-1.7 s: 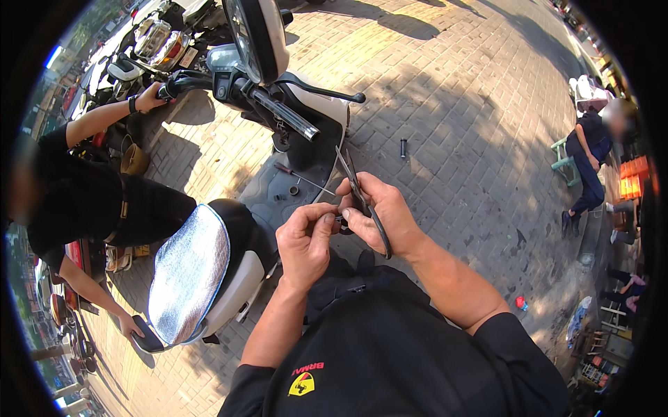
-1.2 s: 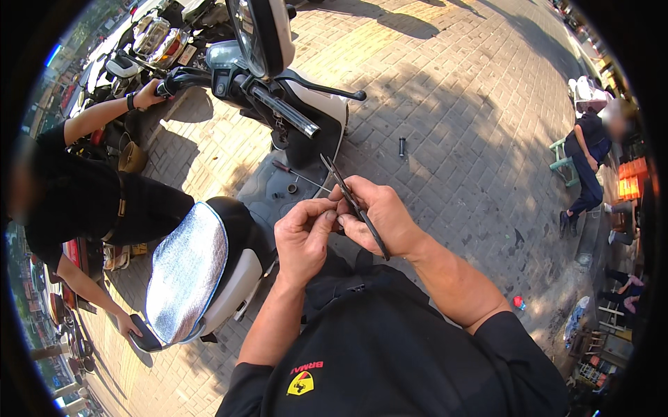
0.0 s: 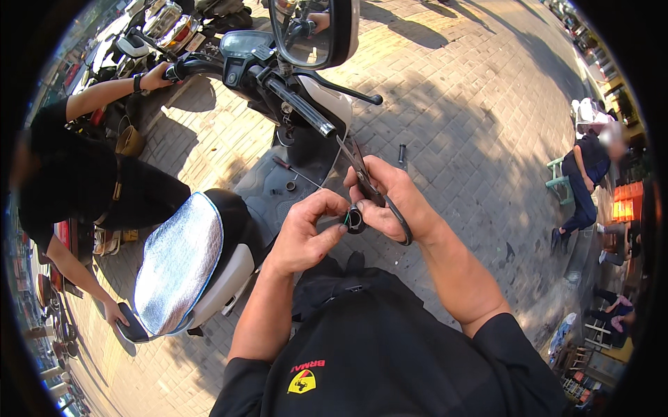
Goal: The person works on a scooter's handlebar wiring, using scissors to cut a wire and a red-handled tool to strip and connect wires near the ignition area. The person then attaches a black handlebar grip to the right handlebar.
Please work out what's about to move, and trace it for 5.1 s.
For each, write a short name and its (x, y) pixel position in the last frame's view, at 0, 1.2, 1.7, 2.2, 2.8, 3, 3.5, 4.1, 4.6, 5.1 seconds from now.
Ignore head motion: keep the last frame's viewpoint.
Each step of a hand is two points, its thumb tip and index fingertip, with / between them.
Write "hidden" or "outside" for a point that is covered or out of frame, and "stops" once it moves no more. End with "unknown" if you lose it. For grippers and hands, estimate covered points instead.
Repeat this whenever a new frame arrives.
black-handled scissors: (372, 191) (355, 213) (341, 223) (280, 215) (259, 208) stops
black throttle grip with wires: (354, 219) (340, 214) (306, 243) (278, 259) (265, 244) (255, 234) (272, 220) (294, 218) (290, 214) (279, 210)
left hand: (340, 230)/(346, 214) (336, 212)/(334, 216) (299, 239)/(300, 242) (284, 266)/(284, 267) (268, 253)/(268, 254) (263, 245)/(262, 245) (270, 231)/(272, 232) (278, 207)/(279, 215) (267, 199)/(268, 206) (261, 195)/(263, 202)
right hand: (362, 204)/(353, 185) (343, 219)/(340, 205) (346, 228)/(349, 216) (279, 217)/(289, 209) (271, 224)/(277, 233) (260, 237)/(270, 245) (274, 233)/(279, 241) (293, 234)/(297, 242) (291, 237)/(299, 243) (283, 233)/(292, 240)

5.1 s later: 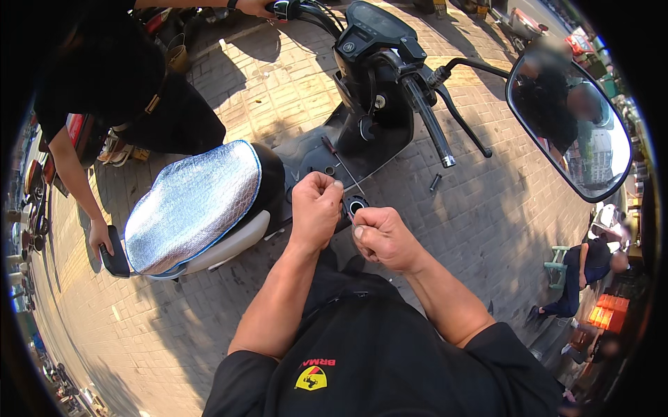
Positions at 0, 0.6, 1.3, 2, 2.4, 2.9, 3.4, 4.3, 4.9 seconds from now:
black-handled scissors: (292, 179) (292, 179) (292, 179) (292, 179) (292, 179) (302, 186) (326, 188) (378, 244) (417, 243)
black throttle grip with wires: (356, 206) (348, 179) (340, 196) (324, 184) (309, 235) (296, 230) (302, 220) (363, 231) (372, 229)
left hand: (339, 181)/(338, 189) (340, 172)/(339, 181) (330, 174)/(330, 180) (318, 204)/(319, 194) (305, 220)/(307, 218) (293, 220)/(294, 218) (298, 208)/(299, 205) (361, 218)/(364, 211) (383, 222)/(383, 219)
right hand: (354, 232)/(362, 243) (345, 189)/(348, 206) (335, 213)/(348, 226) (318, 194)/(323, 211) (333, 199)/(337, 205) (306, 197)/(312, 193) (336, 197)/(334, 195) (365, 248)/(371, 249) (398, 249)/(408, 248)

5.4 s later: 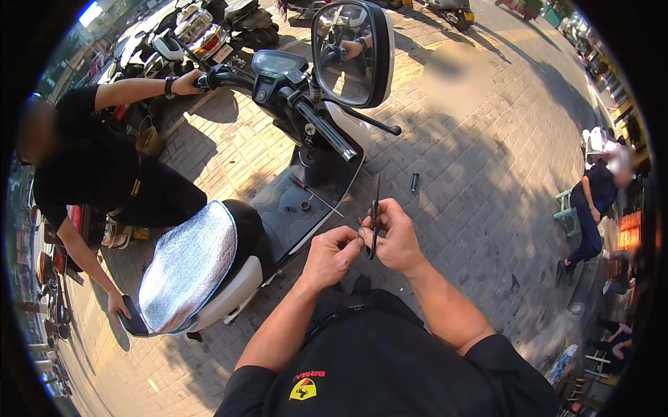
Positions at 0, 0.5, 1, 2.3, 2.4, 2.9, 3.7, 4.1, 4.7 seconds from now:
black-handled scissors: (374, 219) (360, 207) (337, 212) (325, 202) (325, 202) (323, 208) (328, 209) (330, 208) (335, 233)
black throttle grip with wires: (326, 246) (329, 252) (307, 229) (300, 216) (300, 216) (300, 216) (300, 216) (299, 219) (295, 263)
left hand: (360, 239)/(359, 245) (336, 221)/(336, 224) (317, 200)/(317, 201) (310, 190)/(309, 194) (309, 190)/(309, 194) (309, 190)/(308, 194) (310, 188)/(310, 195) (311, 189)/(310, 195) (302, 235)/(303, 240)
right hand: (360, 231)/(370, 215) (345, 220)/(358, 206) (335, 230)/(349, 221) (334, 222)/(343, 212) (333, 222)/(342, 211) (324, 226)/(335, 218) (328, 226)/(337, 216) (326, 219)/(330, 224) (339, 245)/(349, 240)

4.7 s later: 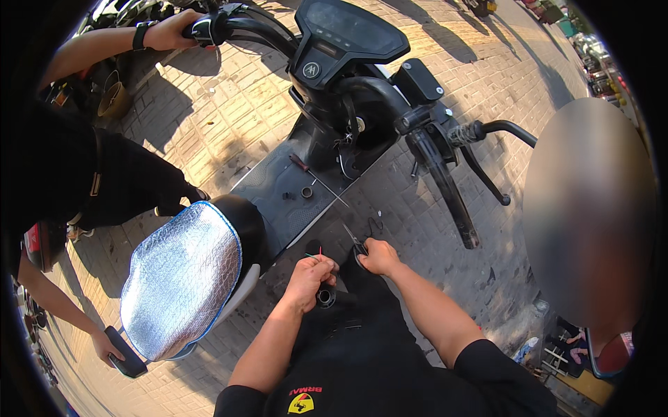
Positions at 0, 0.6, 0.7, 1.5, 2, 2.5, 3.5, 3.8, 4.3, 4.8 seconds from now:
black-handled scissors: (357, 245) (281, 220) stops
black throttle grip with wires: (326, 296) (326, 327) (323, 322) (354, 285) (345, 290) (343, 279) (377, 279) (376, 275) stops
red lighter: hidden hidden hidden hidden hidden hidden (418, 235) (417, 244) (402, 253) (400, 256)
left hand: (332, 261)/(333, 268) (332, 305)/(332, 305) (329, 296)/(330, 297) (371, 262)/(370, 262) (352, 264)/(354, 262) (341, 253)/(351, 258) (387, 252)/(389, 251) (384, 246)/(388, 246) stops
right hand: (359, 256)/(367, 249) (319, 252)/(321, 244) (357, 271)/(363, 265) (413, 300)/(412, 297) (379, 298)/(377, 292) (379, 302)/(377, 294) (401, 246)/(403, 242) (403, 249)/(403, 252) (414, 236)/(393, 255) (412, 240)/(391, 259)

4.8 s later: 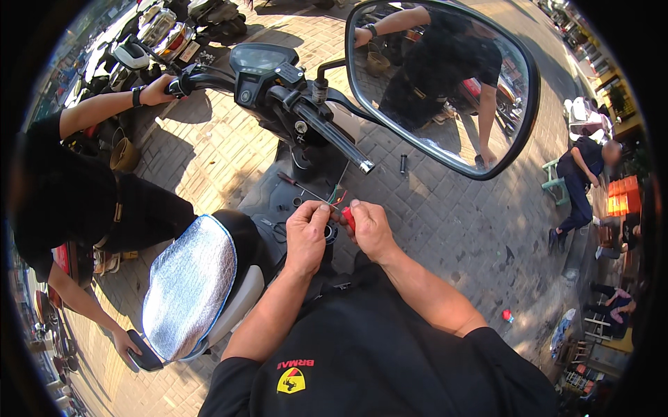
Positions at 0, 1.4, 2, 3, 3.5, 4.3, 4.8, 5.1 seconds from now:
red lighter: (349, 218) (376, 202) (365, 200) (362, 199) (356, 216) (361, 210) (356, 212) (386, 203)
left hand: (325, 205)/(334, 209) (326, 206)/(329, 209) (336, 212)/(340, 213) (331, 213)/(336, 216) (336, 217)/(341, 221) (335, 218)/(338, 223) (340, 223)/(342, 223) (329, 215)/(333, 220)
right hand: (354, 200)/(343, 223) (361, 206)/(362, 196) (346, 209)/(344, 204) (351, 200)/(353, 212) (358, 199)/(360, 221) (353, 215)/(350, 206) (355, 218)/(355, 211) (373, 211)/(377, 204)

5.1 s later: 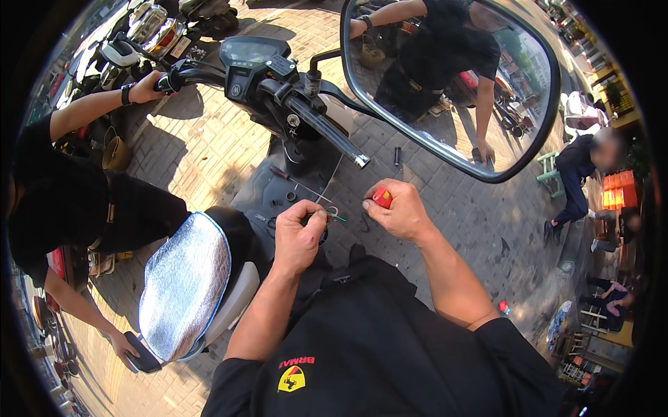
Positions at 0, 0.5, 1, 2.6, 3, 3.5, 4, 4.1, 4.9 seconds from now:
black throttle grip with wires: (323, 236) (330, 238) (325, 239) (328, 240) (327, 241) (329, 241) (334, 247) (336, 247) (322, 242)
red lighter: (382, 198) (364, 192) (354, 213) (350, 213) (350, 213) (352, 212) (352, 214) (354, 214) (356, 209)
left hand: (323, 211)/(328, 216) (337, 219)/(338, 222) (332, 216)/(337, 221) (335, 221)/(338, 225) (334, 221)/(339, 225) (335, 223)/(340, 227) (339, 225)/(343, 229) (339, 226)/(344, 230) (334, 219)/(339, 224)
right hand: (368, 206)/(372, 199) (344, 200)/(350, 200) (354, 198)/(361, 216) (346, 219)/(347, 211) (345, 221)/(347, 211) (344, 222)/(349, 212) (350, 219)/(355, 213) (351, 221)/(356, 214) (344, 219)/(338, 207)

